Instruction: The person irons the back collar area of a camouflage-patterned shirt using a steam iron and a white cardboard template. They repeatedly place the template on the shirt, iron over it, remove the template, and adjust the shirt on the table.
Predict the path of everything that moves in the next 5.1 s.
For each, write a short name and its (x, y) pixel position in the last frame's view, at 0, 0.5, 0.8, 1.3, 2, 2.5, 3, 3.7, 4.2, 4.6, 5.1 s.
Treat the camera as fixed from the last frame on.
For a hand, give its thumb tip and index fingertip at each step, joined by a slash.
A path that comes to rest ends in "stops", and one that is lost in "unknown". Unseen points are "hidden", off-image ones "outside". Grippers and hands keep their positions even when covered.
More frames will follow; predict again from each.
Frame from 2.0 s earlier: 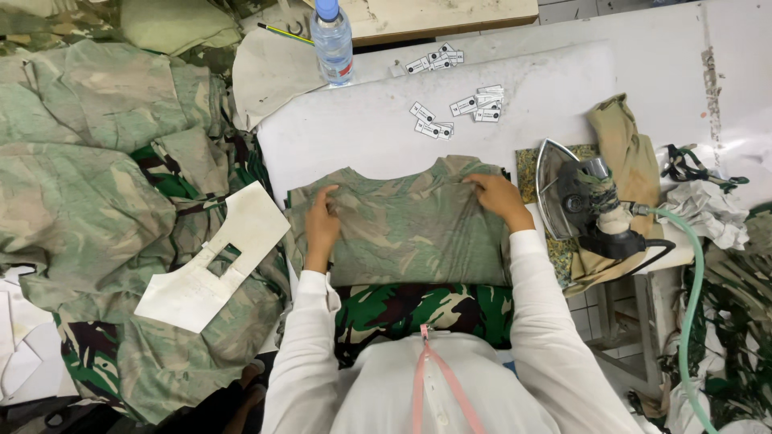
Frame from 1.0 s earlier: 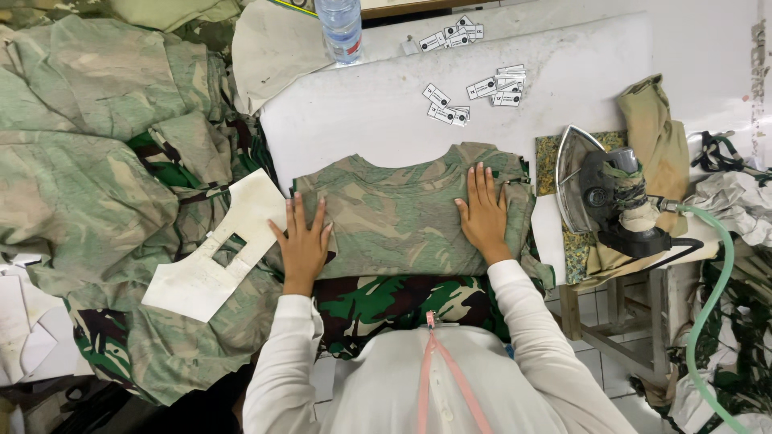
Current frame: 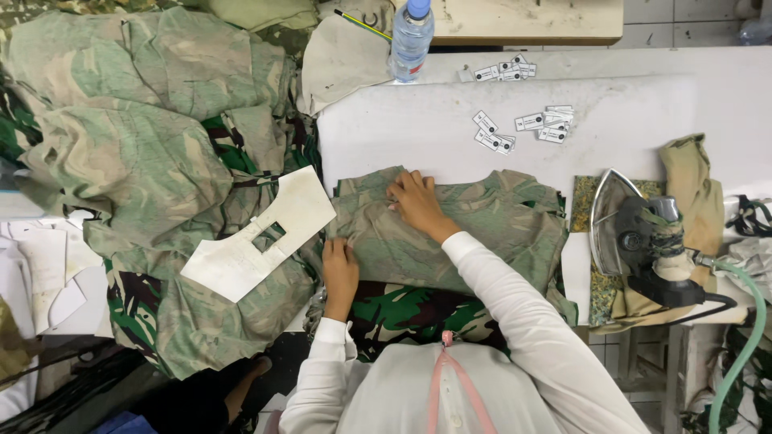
white cardboard template: (263, 234) (263, 234) (263, 234) (263, 234) (263, 234) (263, 234) (267, 241) (442, 243) (444, 239) stops
left hand: (346, 248)/(346, 246) (341, 223)/(310, 209) (337, 228)/(333, 207) (442, 279)/(451, 246) outside (183, 319)/(165, 306) (217, 260)/(197, 267) (390, 216)/(383, 213) (395, 227)/(386, 206) (423, 255)/(415, 215) (425, 258)/(416, 215)
right hand: (394, 207)/(395, 199) (391, 204)/(392, 197) (407, 213)/(407, 195) (532, 286)/(544, 294) (498, 256)/(510, 235) (494, 229)/(500, 208) (508, 230)/(518, 207) (534, 231)/(542, 210) (483, 234)/(492, 212) stops

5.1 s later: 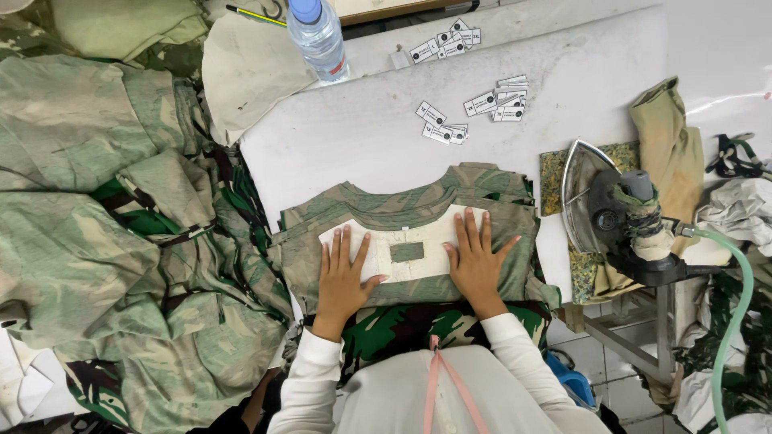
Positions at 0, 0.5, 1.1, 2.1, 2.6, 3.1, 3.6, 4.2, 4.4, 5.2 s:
steam iron with green hose: (619, 218) (619, 218) (619, 218) (619, 218) (619, 218) (619, 218) (619, 218) (621, 218) (619, 209) (433, 265)
small white printed label: (431, 113) (431, 113) (431, 113) (431, 113) (430, 114) (406, 245) (408, 255) (410, 257) (412, 257) hidden
left hand: (388, 277)/(369, 235) (387, 279)/(375, 239) (387, 280)/(377, 240) (386, 280)/(378, 241) (385, 279)/(376, 239) (386, 285)/(381, 246) (387, 285)/(396, 257) (387, 286)/(398, 258) (389, 285)/(400, 258) (372, 268)/(358, 241)
right hand: (445, 241)/(456, 213) (448, 240)/(459, 213) (452, 241)/(461, 214) (442, 180)/(456, 160) (427, 124)/(425, 109) (415, 247)/(414, 244) (420, 249)/(426, 249) (601, 212)/(655, 191) (617, 206)/(644, 188) (402, 269)/(420, 246)

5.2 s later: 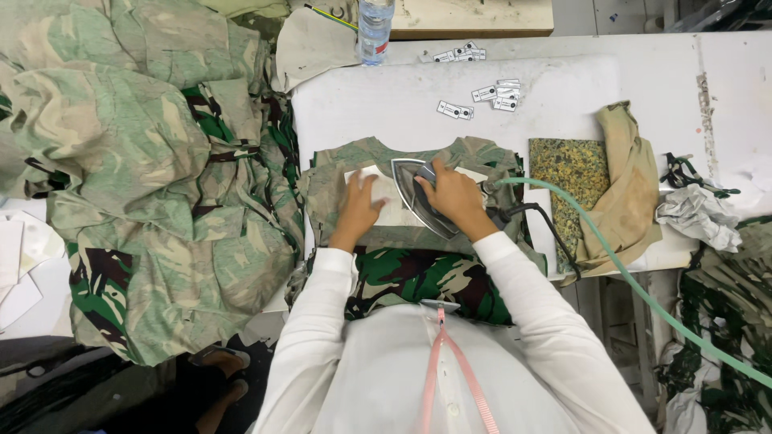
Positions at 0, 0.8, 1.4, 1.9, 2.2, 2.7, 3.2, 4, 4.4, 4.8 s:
white cardboard template: (408, 199) (277, 190) (235, 197) stops
steam iron with green hose: (442, 199) (564, 184) (595, 184) stops
camouflage shirt panel: hidden hidden (423, 278) (424, 273) (422, 276) (424, 279) (428, 284) (440, 279) (426, 222) (422, 214)
left hand: (386, 206)/(378, 180) (244, 234)/(200, 231) (382, 307)/(377, 304) (366, 280)/(363, 285) (371, 298)/(364, 298) (373, 315)/(363, 312) (365, 305)/(360, 308) (394, 261)/(403, 253) (360, 196)/(355, 194) (377, 172)/(368, 147)
right hand: (420, 182)/(435, 170) (563, 146)/(584, 147) (482, 293)/(485, 292) (514, 256)/(507, 261) (507, 278)/(500, 271) (514, 309)/(520, 312) (520, 299)/(514, 295) (522, 309)/(519, 284) (513, 197)/(510, 192) (482, 175)/(481, 173)

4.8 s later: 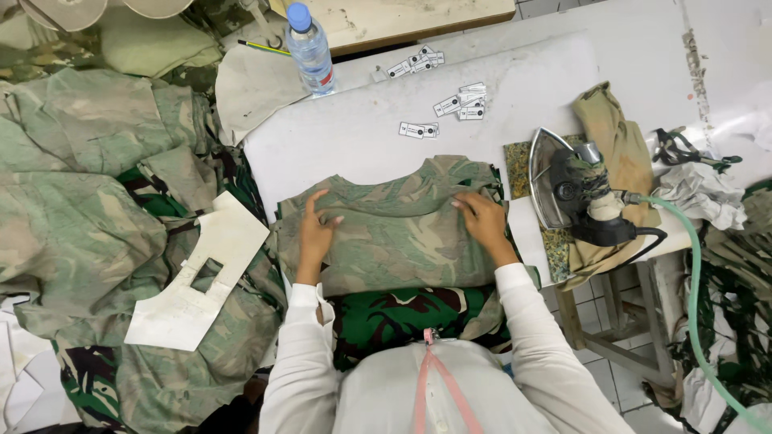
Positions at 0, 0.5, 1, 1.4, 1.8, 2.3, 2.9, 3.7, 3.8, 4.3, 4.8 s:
white cardboard template: (201, 272) (201, 272) (201, 272) (201, 272) (201, 272) (201, 272) (208, 259) (405, 236) stops
left hand: (341, 217)/(327, 192) (411, 264)/(414, 231) (318, 260)/(308, 265) (293, 264)/(285, 258) (396, 274)/(392, 230) (200, 306)/(159, 316) (161, 311)/(142, 320) (341, 225)/(336, 224) (346, 227)/(332, 216) (384, 249)/(376, 220) (382, 252)/(374, 219)
right hand: (454, 199)/(453, 196) (454, 195)/(459, 197) (450, 191)/(456, 192) (451, 192)/(454, 191) (439, 222)/(434, 204) (450, 235)/(445, 211) (449, 226)/(449, 198) (493, 223)/(497, 202) (452, 238)/(453, 210) (443, 227)/(443, 207) (444, 223)/(444, 206)

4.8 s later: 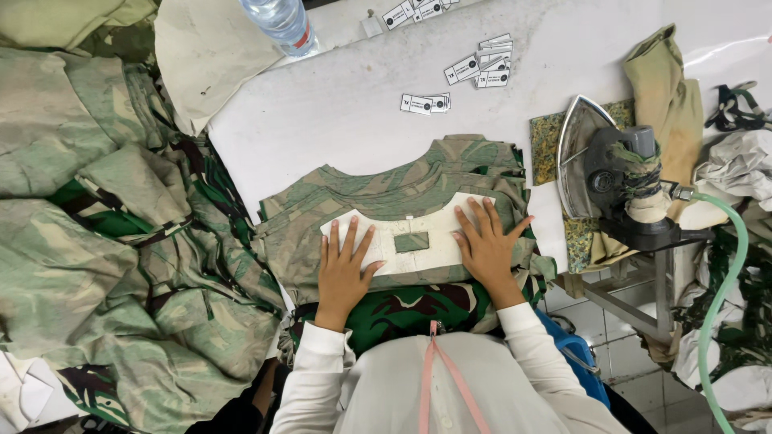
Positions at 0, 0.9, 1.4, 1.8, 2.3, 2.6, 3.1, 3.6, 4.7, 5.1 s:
small white printed label: hidden hidden hidden hidden hidden hidden hidden hidden (419, 109) (421, 169)
small bunch of white printed labels: (425, 104) (425, 104) (425, 104) (425, 104) (412, 102) (407, 126) stops
right hand: (455, 229)/(455, 208) (450, 230)/(455, 206) (451, 233)/(457, 209) (449, 203)/(457, 183) (410, 100)/(412, 80) (415, 91)/(419, 80) (411, 104)/(417, 90) (410, 105)/(416, 95) (417, 113)/(418, 99) (421, 168)/(421, 162)

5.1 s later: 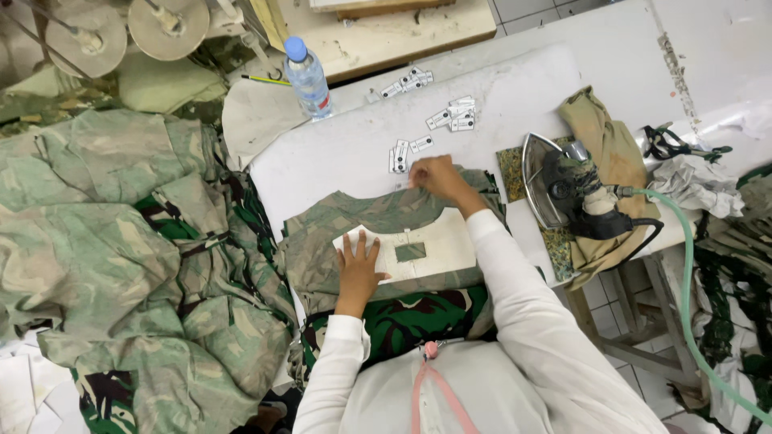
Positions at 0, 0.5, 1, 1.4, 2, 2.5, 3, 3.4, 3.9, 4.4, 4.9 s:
white cardboard template: (410, 250) (410, 250) (410, 250) (410, 250) (410, 250) (410, 250) (403, 247) (220, 298) stops
steam iron with green hose: (572, 189) (572, 189) (572, 189) (572, 189) (455, 246) (414, 243) (420, 241) (556, 189) (566, 192) stops
camouflage shirt panel: hidden hidden hidden hidden hidden hidden hidden (415, 323) (416, 319) (422, 305) (408, 247)
small white printed label: (410, 183) (409, 254) (411, 255) (413, 255) (408, 260) (409, 260) (411, 260) (412, 260) (412, 260) (412, 260) hidden
left hand: (388, 277)/(377, 241) (390, 279)/(401, 251) (392, 278)/(404, 253) (390, 278)/(403, 253) (389, 281)/(402, 256) (354, 257)/(332, 249) (354, 273)/(320, 256) (234, 355)/(183, 373) (457, 346)/(440, 317) (318, 328)/(329, 311) (351, 231)/(326, 197)
right hand: (411, 187)/(411, 182) (418, 247)/(419, 236) (417, 251)/(421, 238) (536, 180)/(571, 150) (457, 253)/(454, 227) (386, 233)/(399, 218) (396, 226)/(411, 206) (543, 169)/(569, 143) (501, 279)/(506, 277) (545, 277)/(536, 271) (454, 202)/(452, 195)

